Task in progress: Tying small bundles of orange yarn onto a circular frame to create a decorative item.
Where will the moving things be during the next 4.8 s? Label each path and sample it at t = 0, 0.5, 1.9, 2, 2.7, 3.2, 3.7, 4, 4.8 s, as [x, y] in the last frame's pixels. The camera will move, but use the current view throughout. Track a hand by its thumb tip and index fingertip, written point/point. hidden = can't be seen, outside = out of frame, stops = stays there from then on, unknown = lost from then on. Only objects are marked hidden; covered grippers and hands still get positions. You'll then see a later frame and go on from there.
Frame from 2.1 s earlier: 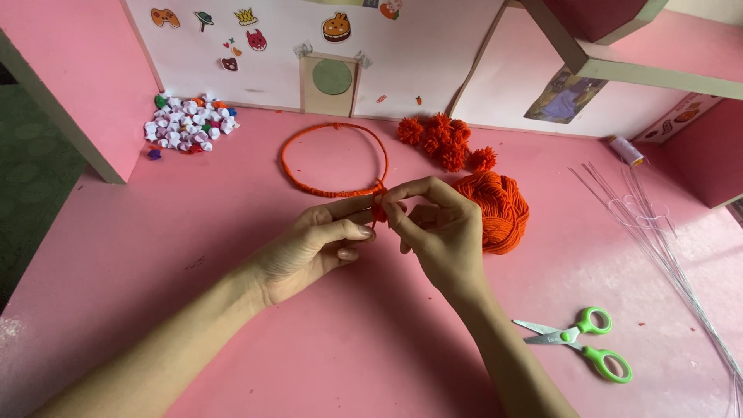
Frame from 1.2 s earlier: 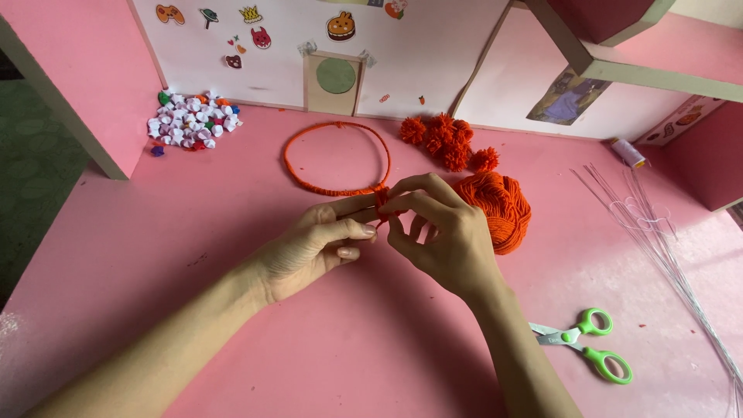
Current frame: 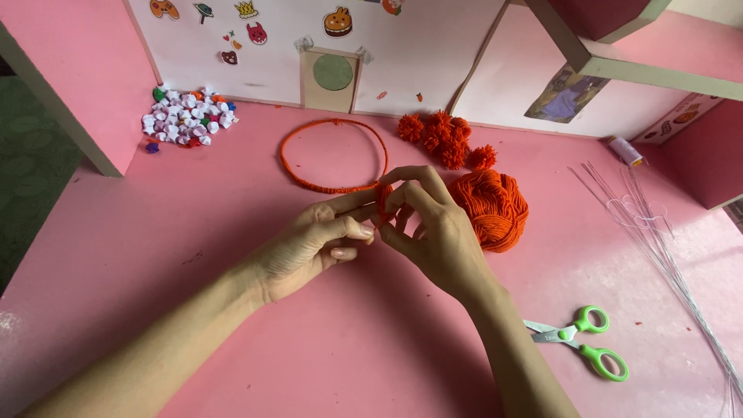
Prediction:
left hand: [371, 232]/[386, 195] [360, 226]/[382, 189] [367, 238]/[400, 195] [363, 242]/[401, 200] [367, 207]/[385, 199] [381, 226]/[390, 193] [382, 235]/[397, 206] [370, 218]/[391, 195] [381, 233]/[391, 197]
right hand: [383, 225]/[391, 216] [389, 202]/[376, 203] [425, 173]/[414, 193] [425, 174]/[416, 196] [417, 175]/[397, 193] [401, 183]/[385, 209] [409, 179]/[389, 196] [406, 177]/[382, 197] [401, 187]/[385, 199]

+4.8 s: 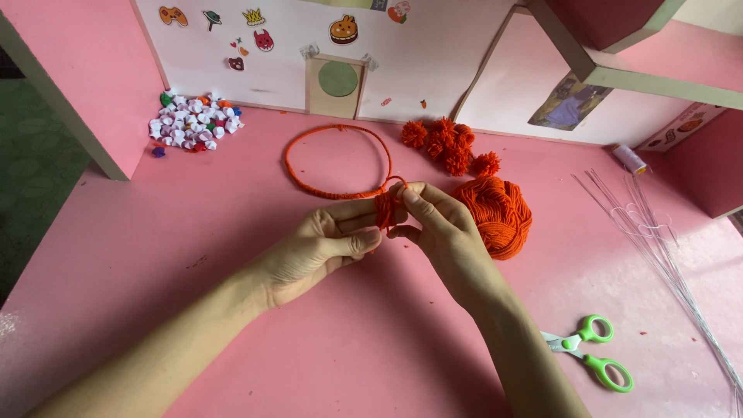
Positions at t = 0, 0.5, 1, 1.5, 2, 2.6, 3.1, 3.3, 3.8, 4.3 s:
small orange yarn bundle: [387, 209] [398, 212] [389, 199] [395, 191] [391, 195] [386, 205] [383, 213] [388, 213] [391, 217] [392, 218]
left hand: [385, 238]/[395, 202] [385, 240]/[408, 201] [368, 225]/[391, 188] [368, 202]/[402, 185] [370, 202]/[399, 195] [377, 214]/[392, 206] [380, 229]/[393, 213] [374, 242]/[388, 217] [384, 240]/[401, 211] [388, 242]/[402, 213]
right hand: [405, 193]/[390, 204] [429, 184]/[414, 191] [432, 181]/[425, 169] [391, 198]/[407, 182] [398, 202]/[403, 198] [413, 196]/[384, 184] [400, 206]/[394, 220] [406, 200]/[398, 212] [415, 195]/[408, 207] [430, 193]/[424, 205]

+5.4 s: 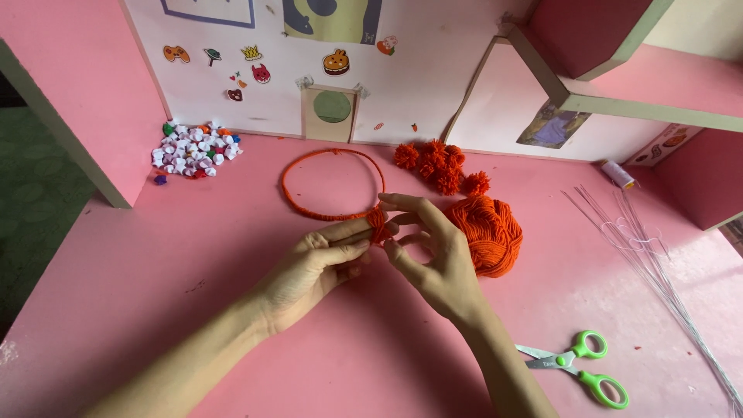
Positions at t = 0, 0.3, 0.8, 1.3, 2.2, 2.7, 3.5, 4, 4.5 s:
small orange yarn bundle: [377, 225] [385, 247] [392, 267] [384, 260] [373, 254] [367, 253] [369, 257] [371, 250] [379, 259]
left hand: [373, 245]/[386, 222] [361, 224]/[392, 232] [355, 226]/[392, 262] [358, 237]/[371, 242] [363, 264]/[372, 242] [352, 244]/[366, 236] [378, 240]/[370, 243] [371, 232]/[363, 240] [339, 242]/[349, 246]
right hand: [385, 244]/[384, 196] [365, 269]/[365, 230] [367, 294]/[381, 257] [374, 279]/[372, 246] [390, 278]/[400, 267] [416, 261]/[408, 247] [395, 261]/[392, 253] stops

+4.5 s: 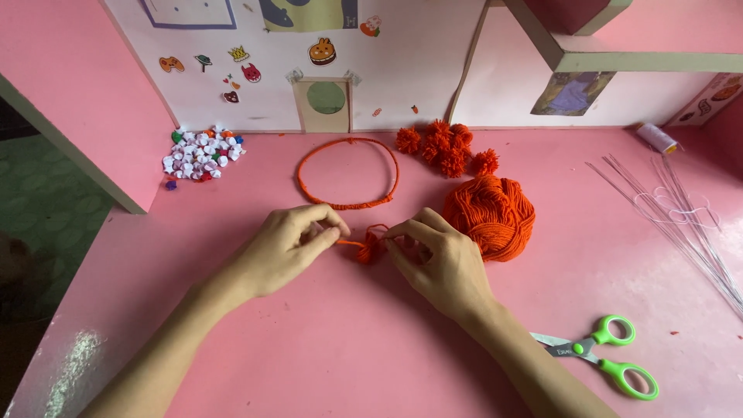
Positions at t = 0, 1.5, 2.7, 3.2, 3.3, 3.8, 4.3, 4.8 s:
small orange yarn bundle: [370, 248] [354, 243] [384, 250] [387, 259] [387, 259] [389, 261] [387, 232] [379, 216]
left hand: [330, 233]/[342, 237] [344, 229]/[350, 227] [367, 259]/[369, 260] [373, 277]/[372, 284] [373, 279]/[372, 286] [373, 287]/[374, 294] [352, 234]/[356, 242] [335, 214]/[337, 221]
right hand: [390, 245]/[389, 240] [388, 238]/[371, 223] [397, 224]/[393, 228] [400, 226]/[399, 233] [401, 225]/[402, 233] [406, 223]/[410, 233] [419, 209]/[425, 221] [416, 212]/[418, 222]

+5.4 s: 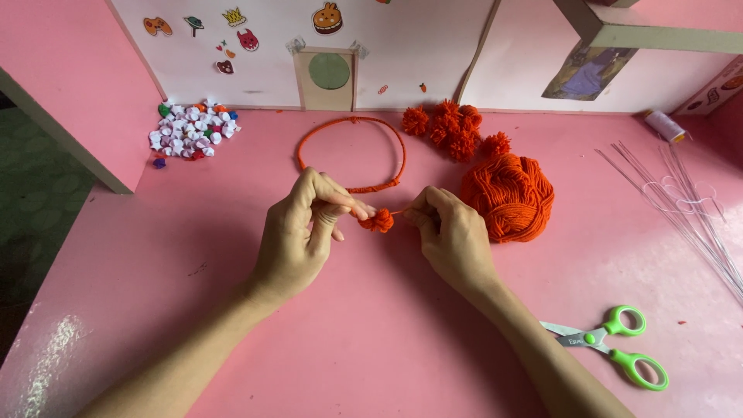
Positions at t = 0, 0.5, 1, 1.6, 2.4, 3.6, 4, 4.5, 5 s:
small orange yarn bundle: [377, 221] [375, 250] [375, 258] [368, 257] [371, 253] [384, 264] stops
left hand: [342, 196]/[348, 210] [367, 226]/[367, 244] [382, 236]/[372, 252] [350, 266]/[378, 262] [382, 263]/[380, 263] [385, 258]/[384, 255] [386, 252]/[384, 251] stops
right hand: [410, 209]/[412, 219] [411, 212]/[413, 222] [410, 217]/[411, 224] [411, 216]/[412, 221] [409, 215]/[410, 222] [404, 245]/[405, 246] [407, 252]/[404, 249] [403, 240]/[403, 245] [410, 247]/[409, 244]

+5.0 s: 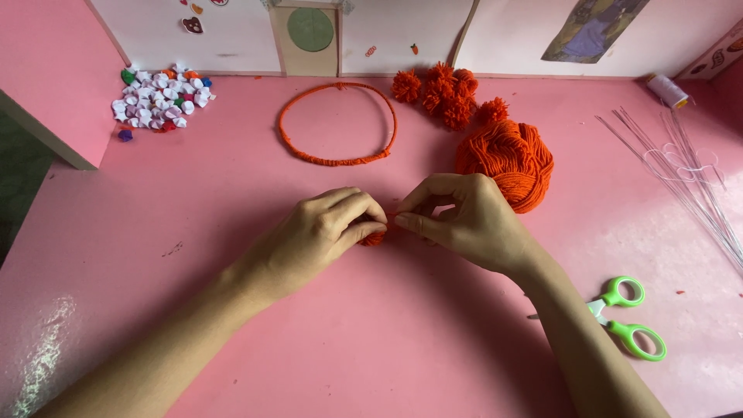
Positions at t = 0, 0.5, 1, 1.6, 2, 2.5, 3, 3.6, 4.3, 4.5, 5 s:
right hand: [401, 221]/[400, 218] [401, 225]/[395, 225] [413, 221]/[392, 222] [401, 234]/[387, 224] [391, 235]/[388, 229] [387, 240]/[386, 235] [379, 232]/[377, 224] [381, 235]/[380, 224] [380, 237]/[376, 225] [381, 238]/[379, 227] [383, 231]/[381, 222]

